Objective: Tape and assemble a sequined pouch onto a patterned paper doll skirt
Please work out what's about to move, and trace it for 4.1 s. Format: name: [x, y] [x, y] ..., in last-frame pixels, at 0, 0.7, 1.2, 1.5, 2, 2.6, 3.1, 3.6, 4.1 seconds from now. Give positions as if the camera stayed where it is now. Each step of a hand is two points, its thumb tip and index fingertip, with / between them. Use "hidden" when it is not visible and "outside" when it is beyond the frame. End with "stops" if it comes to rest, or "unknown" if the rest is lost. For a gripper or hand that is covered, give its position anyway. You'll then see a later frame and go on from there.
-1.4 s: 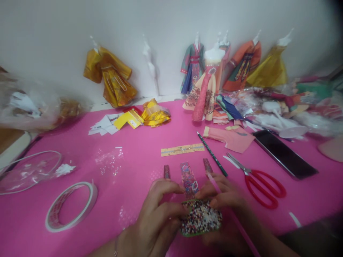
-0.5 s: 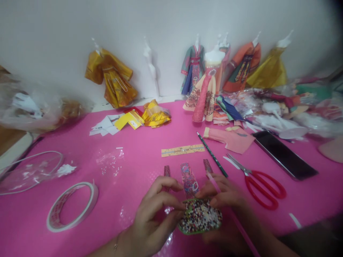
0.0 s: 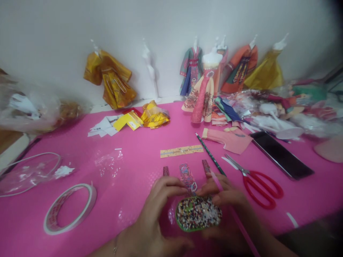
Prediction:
green oval tray of sequins: [199, 213] [198, 215] [199, 215] [198, 216] [196, 217] [196, 217] [193, 200] [173, 179] [176, 180]
thin pink picker stick: [233, 213] [242, 215] [249, 216] [253, 217] [249, 224] [247, 222] [252, 194] [217, 180] [210, 181]
left hand: [196, 253]/[186, 195] [193, 234]/[189, 199] [196, 233]/[193, 200] [195, 232]/[194, 201] [196, 231]/[195, 201] [196, 230]/[196, 202] [189, 213]/[186, 190] [173, 187]/[166, 173] [175, 190]/[169, 175]
right hand: [201, 232]/[213, 207] [224, 214]/[222, 211] unknown

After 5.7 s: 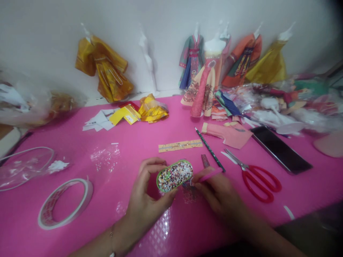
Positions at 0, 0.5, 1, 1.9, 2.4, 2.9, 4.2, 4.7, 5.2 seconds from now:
green oval tray of sequins: [175, 177] [175, 176] [187, 188] [191, 196] [190, 198] [190, 200] [190, 197] stops
thin pink picker stick: [206, 177] [229, 181] [224, 191] [226, 198] [226, 203] [226, 203] [222, 195] [220, 191] [218, 187]
left hand: [173, 186]/[167, 171] [174, 185]/[169, 170] [185, 202]/[182, 179] [169, 190]/[175, 191] [166, 197]/[175, 192] [168, 198]/[178, 195] [161, 171]/[168, 168] [156, 156]/[162, 155] [82, 136]/[81, 129]
right hand: [198, 184]/[194, 184] [207, 178]/[202, 175] [197, 203]/[204, 178] [197, 206]/[207, 194] [191, 213]/[204, 199] [190, 212]/[205, 201] [193, 203]/[201, 197] unknown

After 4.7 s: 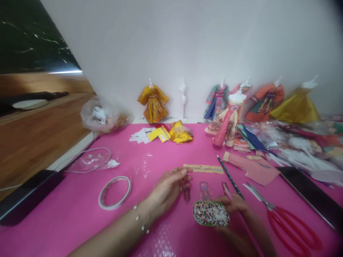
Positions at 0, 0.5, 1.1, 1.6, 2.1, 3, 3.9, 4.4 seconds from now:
green oval tray of sequins: [212, 216] [213, 216] [213, 214] [218, 211] [220, 208] [221, 208] [219, 198] [181, 167]
thin pink picker stick: [242, 218] [240, 214] [246, 222] [254, 225] [255, 222] [249, 221] [253, 214] [253, 215]
left hand: [188, 170]/[191, 170] [140, 145]/[139, 140] unknown

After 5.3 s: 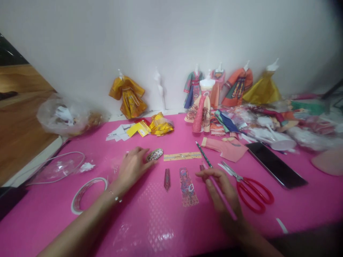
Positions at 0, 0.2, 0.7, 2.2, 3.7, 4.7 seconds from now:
thin pink picker stick: [220, 193] [198, 188] [193, 181] [161, 160] [158, 165] [158, 165]
patterned paper skirt panel: [188, 187] [188, 187] [188, 187] [188, 186] [188, 197] [194, 193]
left hand: [156, 159]/[152, 156] [169, 170]/[167, 175] [182, 190]/[186, 197] [161, 172]/[161, 176] [187, 188]/[195, 196] [194, 190]/[202, 185]
right hand: [209, 182]/[202, 174] [204, 185]/[194, 168] [196, 191]/[187, 173] [200, 193]/[199, 198] [195, 207]/[197, 213] [194, 186]/[204, 197]

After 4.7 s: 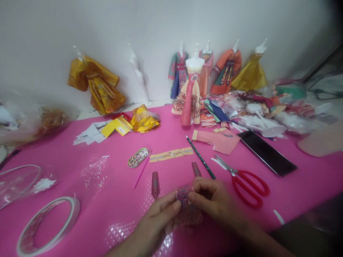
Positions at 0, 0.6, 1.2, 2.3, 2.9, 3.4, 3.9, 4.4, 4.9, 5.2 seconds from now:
patterned paper skirt panel: [188, 204] [188, 200] [183, 202] [183, 207] [184, 208] [181, 205] stops
left hand: [187, 201]/[196, 191] [191, 207]/[200, 190] [191, 210]/[195, 214] [199, 228]/[197, 229] [200, 231]/[198, 234] [193, 216]/[190, 214] [192, 223]/[190, 216] [191, 214]/[188, 214] [194, 218]/[192, 219] [191, 217]/[191, 219]
right hand: [187, 194]/[199, 205] [188, 197]/[197, 208] [187, 196]/[196, 208] [187, 195]/[199, 208] [188, 197]/[199, 209] [187, 202]/[197, 215] [186, 208]/[196, 217] [186, 214]/[192, 216] [188, 206]/[195, 217] [185, 206]/[196, 217]

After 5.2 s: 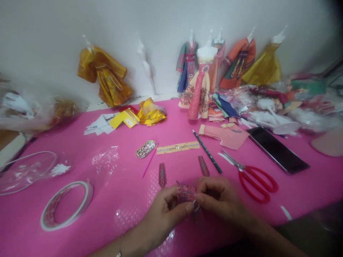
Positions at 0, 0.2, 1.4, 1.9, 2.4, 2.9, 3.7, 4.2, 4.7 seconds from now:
patterned paper skirt panel: [186, 195] [186, 198] [188, 194] [187, 193] [186, 190] [184, 185] [197, 199] [195, 207] [195, 210]
left hand: [200, 204]/[198, 206] [200, 200]/[198, 206] [202, 204]/[198, 204] [199, 202]/[197, 200] [189, 193]/[191, 196] [182, 185]/[185, 183] [192, 197]/[187, 204] [200, 201]/[188, 207] [199, 204]/[190, 210]
right hand: [193, 194]/[202, 205] [195, 193]/[205, 207] [193, 199]/[200, 202] [193, 202]/[200, 205] [189, 210]/[197, 212] [199, 190]/[204, 193] [206, 194]/[205, 194] [193, 203]/[199, 204] [193, 204]/[199, 205]

